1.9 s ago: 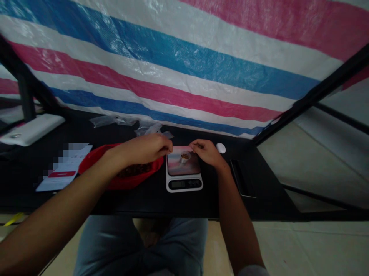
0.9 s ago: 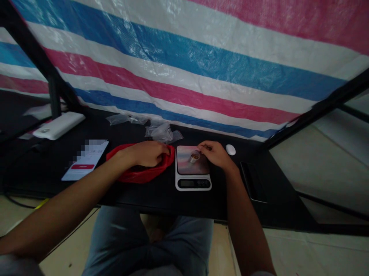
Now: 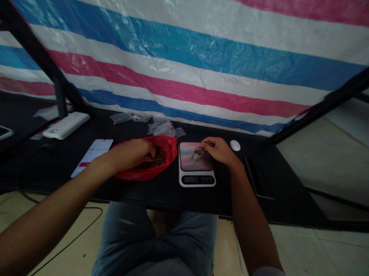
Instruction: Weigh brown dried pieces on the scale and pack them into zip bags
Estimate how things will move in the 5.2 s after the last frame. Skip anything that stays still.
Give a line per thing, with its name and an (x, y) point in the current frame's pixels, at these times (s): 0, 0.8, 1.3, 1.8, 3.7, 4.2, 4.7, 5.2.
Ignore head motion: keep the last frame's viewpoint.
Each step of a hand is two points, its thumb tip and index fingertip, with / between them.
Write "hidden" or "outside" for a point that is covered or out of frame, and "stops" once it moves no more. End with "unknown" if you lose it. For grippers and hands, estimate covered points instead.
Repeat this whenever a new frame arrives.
left hand: (149, 157)/(154, 162) (199, 150)/(202, 157) (198, 152)/(201, 157) (202, 153)/(206, 152) (153, 160)/(160, 164) (153, 154)/(159, 157) (155, 153)/(160, 155) (193, 149)/(197, 153)
right hand: (202, 145)/(200, 147) (207, 144)/(207, 150) stops

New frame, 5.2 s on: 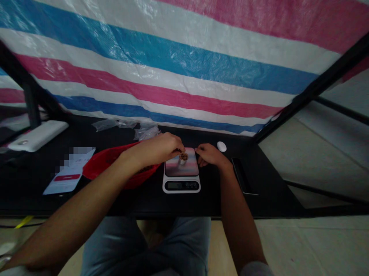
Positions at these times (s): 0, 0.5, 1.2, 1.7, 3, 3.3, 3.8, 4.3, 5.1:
left hand: (180, 153)/(185, 157) (183, 155)/(183, 163) (180, 151)/(188, 156) (172, 149)/(182, 150) (184, 150)/(186, 154) (184, 149)/(187, 152) (183, 146)/(184, 150) (175, 144)/(180, 144) (155, 140)/(157, 131)
right hand: (195, 150)/(196, 155) (195, 150)/(196, 155) (196, 150)/(196, 155) (196, 150)/(195, 155) (196, 151)/(195, 155) (196, 151)/(195, 155) (195, 151)/(195, 155) (195, 151)/(195, 155) (196, 141)/(193, 143)

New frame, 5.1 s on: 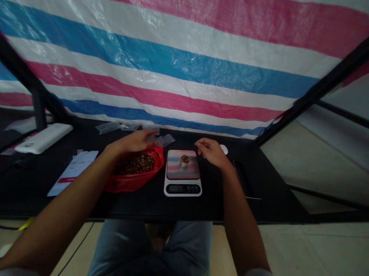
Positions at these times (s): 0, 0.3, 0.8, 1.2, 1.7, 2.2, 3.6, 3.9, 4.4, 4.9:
small clear plastic cup: (184, 162) (184, 162) (185, 162) (189, 155) (189, 151) (181, 144) (182, 156) (180, 161) stops
small clear zip bag: (152, 133) (151, 129) (170, 152) (173, 155) (175, 153) (172, 151) (165, 139) stops
left hand: (157, 143)/(159, 134) (160, 134)/(158, 121) (176, 161)/(178, 143) (178, 163)/(181, 145) (183, 159)/(182, 139) (181, 157)/(180, 136) (166, 141)/(171, 126) (142, 162)/(146, 161) (137, 162)/(144, 162) (138, 158)/(144, 160)
right hand: (197, 144)/(194, 146) (194, 155)/(191, 150) (188, 167)/(185, 155) (186, 162)/(184, 154) (185, 156)/(183, 145) (184, 149)/(185, 140) (183, 154)/(182, 147) (186, 147)/(184, 146) stops

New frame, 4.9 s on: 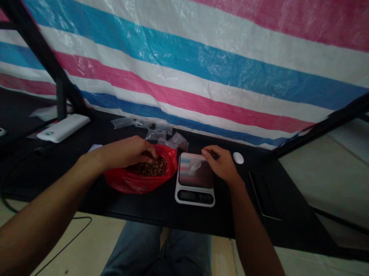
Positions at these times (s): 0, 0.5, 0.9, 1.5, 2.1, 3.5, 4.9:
left hand: (152, 158)/(158, 161) (196, 161)/(199, 166) (198, 161)/(203, 167) (174, 164)/(176, 168) (169, 169)/(170, 174) (180, 160)/(177, 159) (182, 168)/(187, 170)

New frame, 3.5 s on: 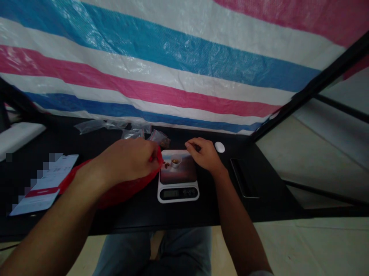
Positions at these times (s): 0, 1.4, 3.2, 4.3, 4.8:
left hand: (157, 159)/(154, 159) (163, 168)/(168, 169) (128, 172)/(139, 168) (174, 158)/(180, 159) (182, 161)/(186, 161)
right hand: (187, 144)/(186, 150) (184, 147)/(184, 151) (177, 156)/(176, 158) (184, 148)/(182, 152) (186, 149)/(183, 153)

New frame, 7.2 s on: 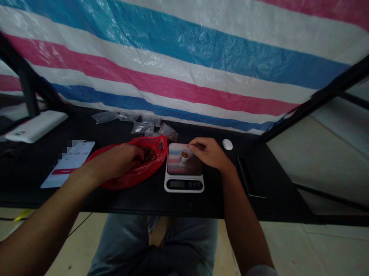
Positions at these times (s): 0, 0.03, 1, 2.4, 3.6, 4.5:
red plastic bag of brown dried pieces: (130, 163) (130, 163) (130, 163) (129, 163) (122, 168) (121, 167)
left hand: (139, 161)/(145, 165) (138, 160)/(144, 165) (186, 153)/(188, 159) (120, 155)/(124, 143) (130, 183)/(132, 152) (133, 171)/(134, 166)
right hand: (189, 147)/(187, 151) (189, 147)/(187, 151) (194, 142)/(192, 145) (189, 155)/(180, 154) unknown

